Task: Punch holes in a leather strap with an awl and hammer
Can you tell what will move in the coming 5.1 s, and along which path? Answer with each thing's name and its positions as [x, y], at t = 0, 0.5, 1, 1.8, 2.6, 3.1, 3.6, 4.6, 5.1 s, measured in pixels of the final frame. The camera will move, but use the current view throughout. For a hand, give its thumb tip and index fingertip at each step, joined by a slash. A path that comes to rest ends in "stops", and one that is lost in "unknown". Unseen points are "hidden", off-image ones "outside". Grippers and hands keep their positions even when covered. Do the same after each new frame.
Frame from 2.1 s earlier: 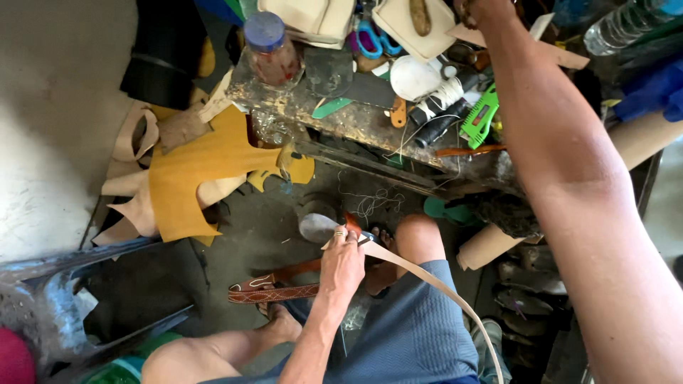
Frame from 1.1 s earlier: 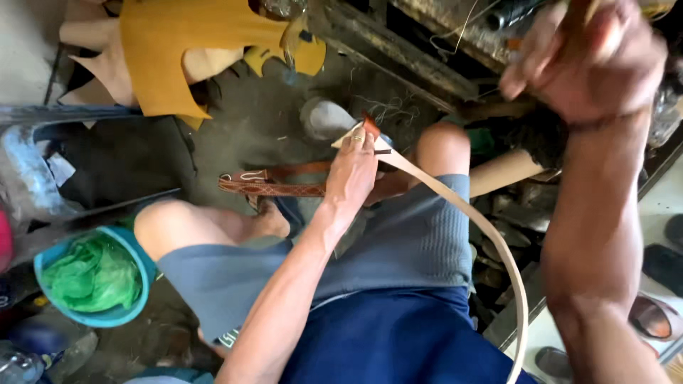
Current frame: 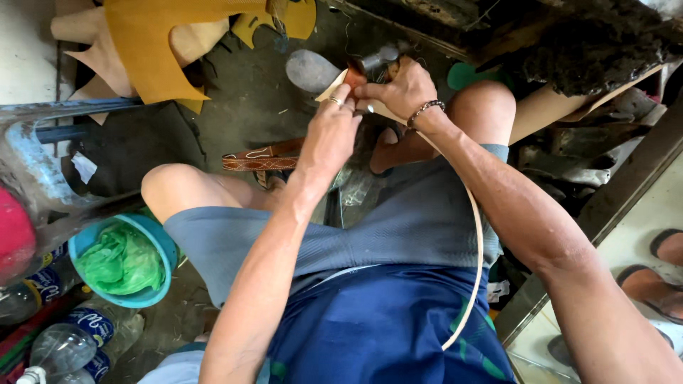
wooden-handled hammer: [391, 64] [391, 68] [392, 69] [394, 72] [421, 52] [430, 49] [386, 87] [393, 98] [401, 92]
metal hole punch: [363, 110] [331, 77] [337, 69] [344, 81] [350, 78] [354, 82] hidden hidden [361, 86]
long pale tan leather strap: [465, 187] [461, 193] [461, 194] [461, 196] [464, 196] [467, 194] [476, 225] [471, 219] [467, 214]
left hand: [361, 119]/[355, 99] [342, 86]/[358, 82] [347, 76]/[356, 74] [353, 82]/[359, 79] [358, 84]/[357, 76] [358, 86]/[357, 83] [352, 88]/[358, 80] [359, 90]/[362, 80] [351, 90]/[358, 76]
right hand: [356, 90]/[391, 85] [356, 92]/[390, 83] [357, 93]/[390, 84] [359, 94]/[380, 80] [410, 62]/[411, 59] [426, 57]/[427, 60] [388, 106]/[390, 75] [386, 117]/[408, 116] [397, 100]/[410, 112]

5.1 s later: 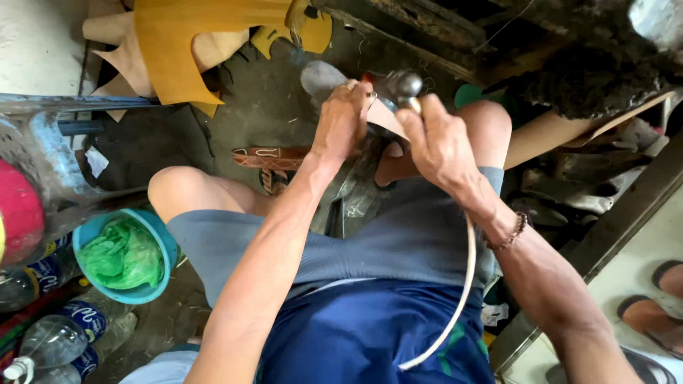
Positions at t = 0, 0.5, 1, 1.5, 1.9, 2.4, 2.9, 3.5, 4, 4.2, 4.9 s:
wooden-handled hammer: [411, 101] [388, 71] [392, 76] [396, 74] [408, 68] [406, 68] [407, 67] [408, 67] [408, 68] [408, 68] [475, 63]
metal hole punch: [372, 95] [373, 90] [344, 72] [339, 99] [340, 95] [344, 90] [349, 88] [350, 88] [355, 90] [357, 87] [364, 89]
long pale tan leather strap: [470, 224] [453, 192] [451, 194] [450, 192] [454, 193] [454, 195] [454, 194] [454, 196] [455, 197] stops
brown stitched leather strap: [269, 158] [268, 152] [266, 150] [268, 147] [271, 143] [270, 145] [271, 146] [275, 146] stops
left hand: [363, 98]/[371, 86] [378, 88]/[372, 87] [344, 61]/[348, 72] [344, 103]/[348, 100] [346, 95]/[351, 95] [350, 95]/[353, 88] [356, 91]/[358, 87] [361, 92]/[362, 88] [364, 93]/[364, 86] stops
right hand: [407, 108]/[419, 121] [378, 97]/[395, 87] [364, 106]/[393, 91] [366, 103]/[394, 88] [379, 83]/[399, 82] [381, 84]/[398, 82] [380, 83]/[400, 83] [380, 83]/[399, 82] [380, 83]/[399, 83] [379, 83]/[399, 85] [448, 69]/[448, 58]

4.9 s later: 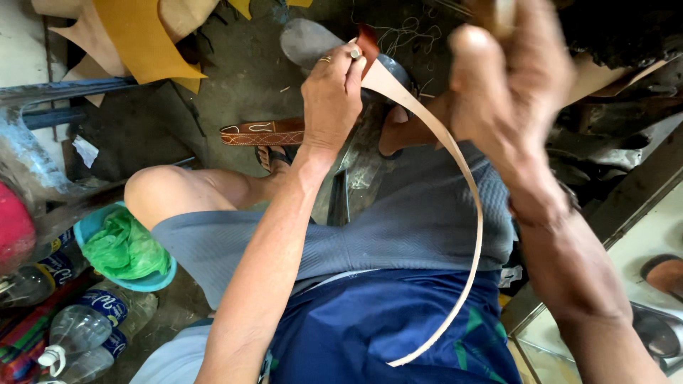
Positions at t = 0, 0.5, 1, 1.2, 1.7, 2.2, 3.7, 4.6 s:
wooden-handled hammer: [493, 13] [436, 14] [390, 16] [385, 21] [396, 27] [397, 31] [398, 34] [399, 38]
brown stitched leather strap: [263, 133] [258, 137] [251, 141] [248, 142] [243, 143] [239, 143] [231, 142] [248, 143]
left hand: [359, 58]/[357, 49] [358, 55]/[357, 46] [357, 55]/[347, 66] [363, 57]/[358, 58] [346, 61]/[357, 55] [345, 54]/[344, 62] [338, 58]/[347, 57] [360, 68]/[362, 54]
right hand: [456, 25]/[457, 10] [666, 118]/[624, 148] [352, 34]/[383, 29] [346, 42]/[376, 29] [350, 50]/[372, 30] [351, 60]/[374, 32] [354, 54]/[371, 25] [360, 45]/[381, 39]

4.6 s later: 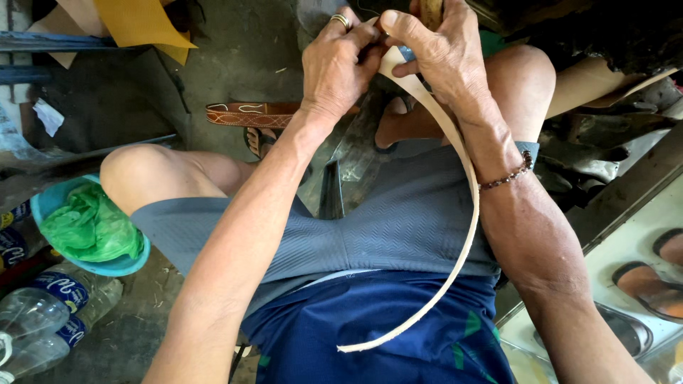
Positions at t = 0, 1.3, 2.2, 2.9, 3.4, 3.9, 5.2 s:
wooden-handled hammer: [431, 12] [530, 18] hidden [425, 57] [436, 49] [421, 10] [415, 18]
metal hole punch: hidden [378, 30] [384, 34] hidden hidden [388, 39] [363, 14]
long pale tan leather strap: [472, 176] [481, 180] [473, 168] [476, 191] [472, 184] [469, 174] [454, 171]
brown stitched leather strap: [251, 114] [234, 116] [234, 114] [235, 118] [238, 116] [237, 117] [248, 110]
left hand: [378, 45]/[382, 30] [375, 40]/[367, 47] [382, 44]/[388, 36] [381, 46]/[387, 39] [387, 45]/[391, 41] [391, 44]/[387, 35] [371, 18]/[377, 13]
right hand: [389, 15]/[409, 13] [511, 17]/[504, 30] unknown

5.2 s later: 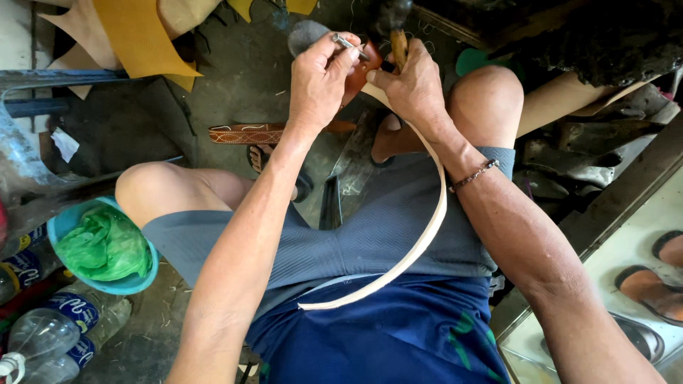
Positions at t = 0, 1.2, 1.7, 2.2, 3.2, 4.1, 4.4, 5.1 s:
wooden-handled hammer: [398, 45] [400, 48] [416, 42] [416, 74] [397, 39] [405, 43] stops
metal hole punch: [349, 46] [367, 53] [376, 54] [374, 53] [369, 52] [339, 35] [316, 37] [350, 45]
long pale tan leather strap: [442, 181] [444, 184] [455, 193] [462, 200] [440, 181] [440, 186] stops
left hand: [356, 49]/[362, 44] [372, 58]/[373, 52] [373, 60]/[376, 49] [377, 59]/[380, 51] [370, 55]/[369, 50] [339, 33]/[351, 37] [326, 47]/[336, 50] [350, 54]/[353, 53]
right hand: [370, 75]/[393, 62] [370, 75]/[396, 63] [389, 65]/[411, 58] [423, 85]/[430, 93] [372, 73]/[392, 63] [366, 73]/[397, 63] stops

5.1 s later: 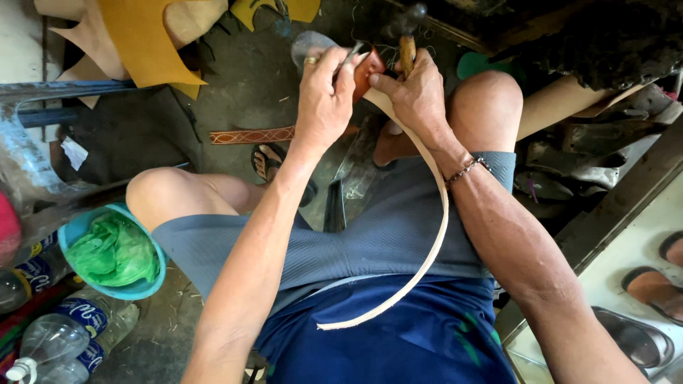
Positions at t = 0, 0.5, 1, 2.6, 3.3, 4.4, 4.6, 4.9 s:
wooden-handled hammer: [407, 51] [407, 51] [407, 51] [415, 92] [458, 73] [445, 68] [404, 37] [411, 42]
metal hole punch: [351, 55] [352, 54] [353, 52] hidden [370, 66] [350, 57] [348, 57] [342, 61]
long pale tan leather strap: [443, 192] [443, 192] [444, 193] [463, 218] [452, 204] [449, 204] [454, 206] [439, 196]
brown stitched leather strap: [252, 135] [255, 136] [257, 137] [254, 137] [257, 141] [259, 150] [260, 140] [261, 149]
left hand: [352, 64]/[355, 63] [360, 61]/[361, 59] [361, 60]/[362, 53] [368, 75]/[374, 64] [370, 72]/[372, 68] [356, 58]/[353, 60] [357, 62]/[355, 64] [347, 58]/[352, 66]
right hand: [371, 79]/[400, 71] [371, 78]/[401, 71] [372, 79]/[400, 71] [413, 109]/[398, 86] [446, 83]/[453, 101] [411, 85]/[429, 91] [373, 61]/[396, 64] [369, 62]/[394, 62]

